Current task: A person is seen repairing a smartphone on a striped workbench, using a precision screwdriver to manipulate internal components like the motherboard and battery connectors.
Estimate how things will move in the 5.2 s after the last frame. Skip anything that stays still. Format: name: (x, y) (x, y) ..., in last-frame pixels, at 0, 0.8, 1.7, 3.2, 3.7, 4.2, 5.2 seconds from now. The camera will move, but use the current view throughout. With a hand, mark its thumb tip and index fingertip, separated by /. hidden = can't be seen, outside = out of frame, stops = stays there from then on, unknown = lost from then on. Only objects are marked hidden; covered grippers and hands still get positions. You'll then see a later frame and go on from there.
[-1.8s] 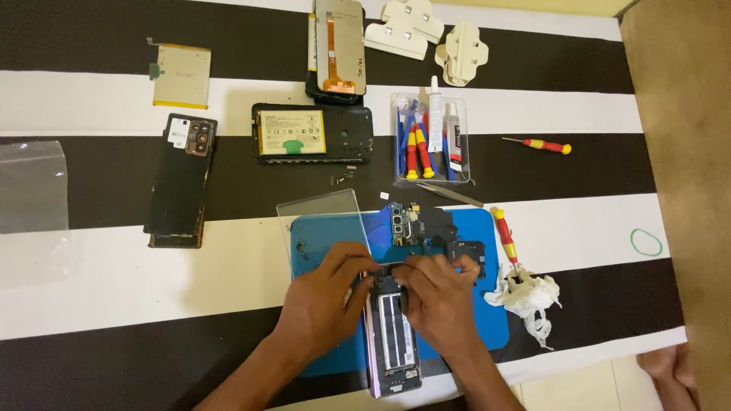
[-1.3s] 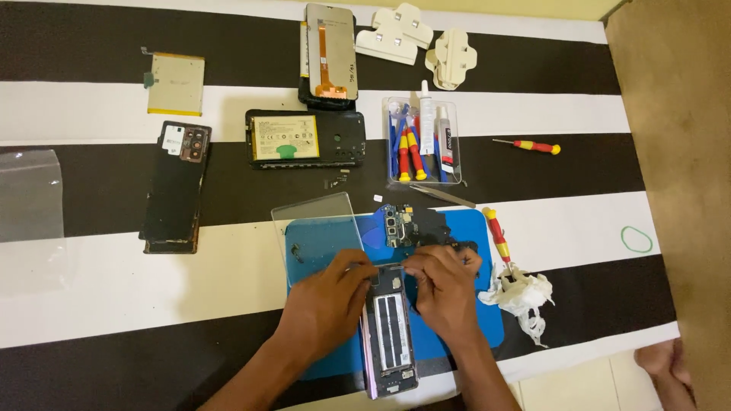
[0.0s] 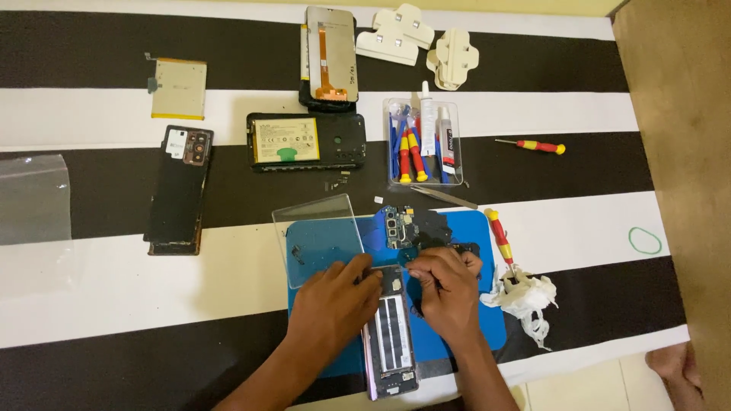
thin metal tweezers: (410, 268) (410, 268) (410, 269) (409, 291) (407, 288) (407, 288) (408, 268)
left hand: (377, 289)/(376, 278) (378, 291)/(376, 276) (378, 293)/(383, 272) (392, 296)/(395, 302) (387, 289)/(387, 297) (388, 289)/(388, 300) (375, 285)/(377, 267)
right hand: (419, 268)/(407, 270) (417, 268)/(406, 269) (418, 266)/(407, 269) (418, 288)/(405, 292) (417, 286)/(403, 287) (413, 286)/(405, 286) (425, 268)/(408, 270)

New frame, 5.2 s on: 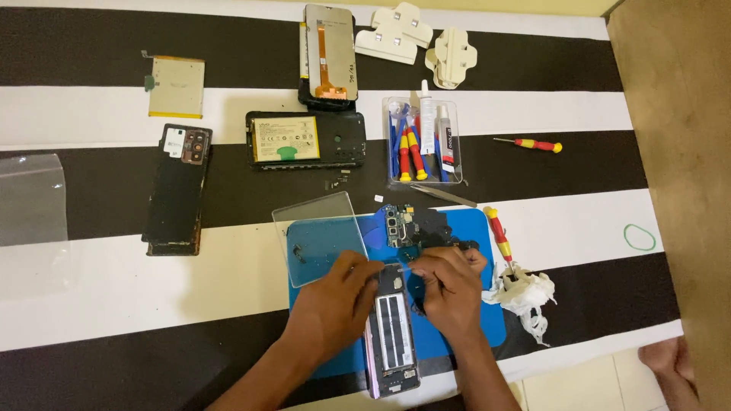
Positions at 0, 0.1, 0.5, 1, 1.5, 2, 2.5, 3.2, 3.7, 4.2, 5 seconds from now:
red and yellow precision screwdriver: (499, 235) (499, 235) (499, 235) (499, 235) (499, 235) (499, 235) (499, 235) (499, 235) (499, 235) (493, 227) (444, 249)
thin metal tweezers: (410, 267) (406, 267) (404, 266) (405, 265) (403, 267) (415, 273) (451, 293) (490, 274) (473, 268) (487, 280) (487, 280)
left hand: (376, 285)/(379, 267) (379, 286)/(382, 268) (382, 293)/(382, 279) (389, 305)/(385, 280) (384, 301)/(388, 276) (374, 295)/(390, 270) (378, 299)/(391, 270) (383, 306)/(390, 270) (374, 302)/(390, 270) (379, 297)/(390, 268) (383, 292)/(387, 265)
right hand: (426, 266)/(410, 269) (424, 267)/(408, 266) (426, 266)/(407, 265) (420, 263)/(406, 262) (421, 262)/(406, 264) (422, 265)/(407, 268) (438, 263)/(431, 260) (475, 274)/(474, 258) (470, 269)/(467, 250) (494, 239)/(494, 205) (435, 258)/(471, 231)

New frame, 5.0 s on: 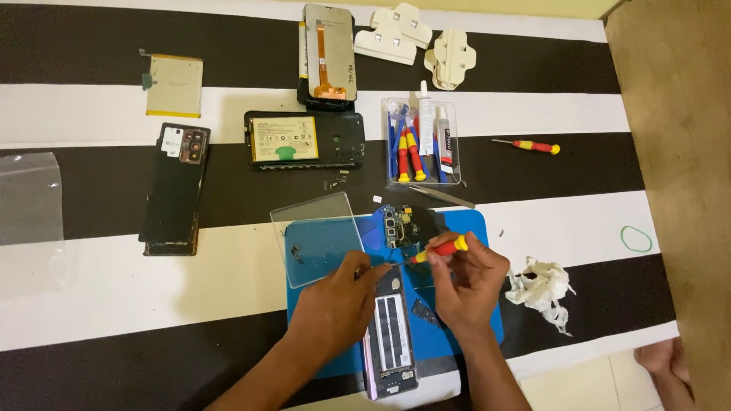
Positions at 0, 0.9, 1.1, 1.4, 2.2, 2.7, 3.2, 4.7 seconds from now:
red and yellow precision screwdriver: (441, 250) (438, 255) (442, 255) (440, 254) (424, 261) stops
right hand: (432, 259)/(468, 231) (428, 264)/(460, 235) (432, 264)/(470, 239) (432, 261)/(464, 235) (436, 265)/(435, 244) (407, 273)/(438, 248) (422, 268)/(431, 251) (420, 264)/(429, 252)

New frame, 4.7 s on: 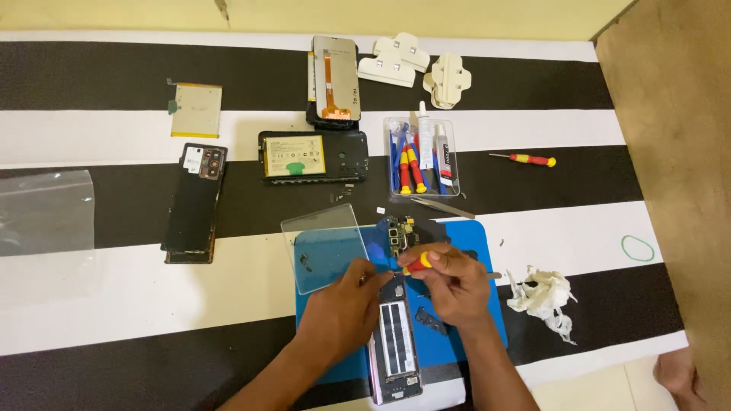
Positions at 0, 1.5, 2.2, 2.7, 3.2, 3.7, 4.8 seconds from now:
right hand: (420, 268)/(428, 255) (419, 271)/(434, 249) (413, 273)/(432, 254) (422, 265)/(428, 252) (419, 264)/(405, 268) (421, 263)/(420, 250) (431, 265)/(411, 262)

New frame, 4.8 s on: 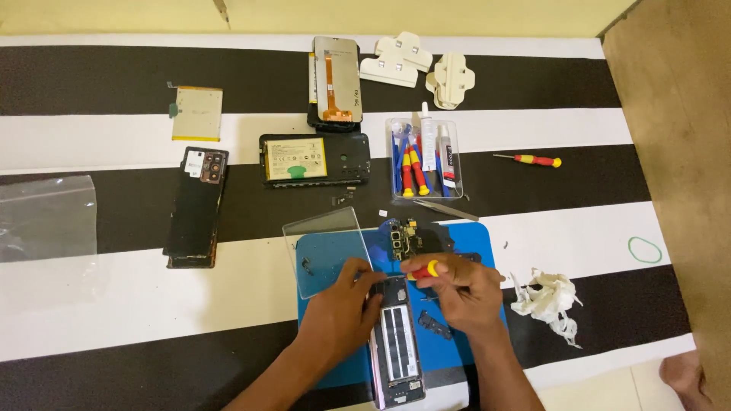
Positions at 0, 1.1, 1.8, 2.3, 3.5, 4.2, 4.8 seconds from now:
right hand: (433, 271)/(413, 266) (433, 267)/(427, 258) (423, 273)/(432, 260) (423, 268)/(406, 267) (423, 272)/(423, 260) (425, 269)/(422, 261) (424, 266)/(430, 245)

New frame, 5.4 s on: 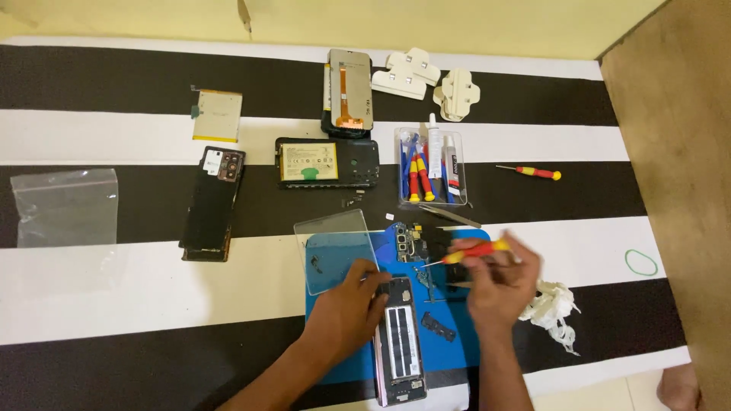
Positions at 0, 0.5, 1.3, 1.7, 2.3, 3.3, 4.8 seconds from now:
red and yellow precision screwdriver: (475, 251) (459, 248) (315, 251) (291, 239) (285, 238) (280, 237) (291, 239)
thin metal tweezers: (460, 284) (466, 282) (473, 280) (461, 282) (367, 257) (367, 265) (367, 264)
left hand: (390, 298)/(387, 278) (318, 248)/(324, 229) (344, 268)/(336, 240) (322, 250)/(316, 231) (305, 244)/(315, 231) (299, 239)/(315, 232) (310, 243)/(323, 235)
right hand: (467, 254)/(506, 233) (452, 254)/(485, 225) (470, 288)/(468, 270) (460, 292)/(462, 280) (368, 251)/(359, 253) (366, 267)/(362, 263) (368, 268)/(367, 261)

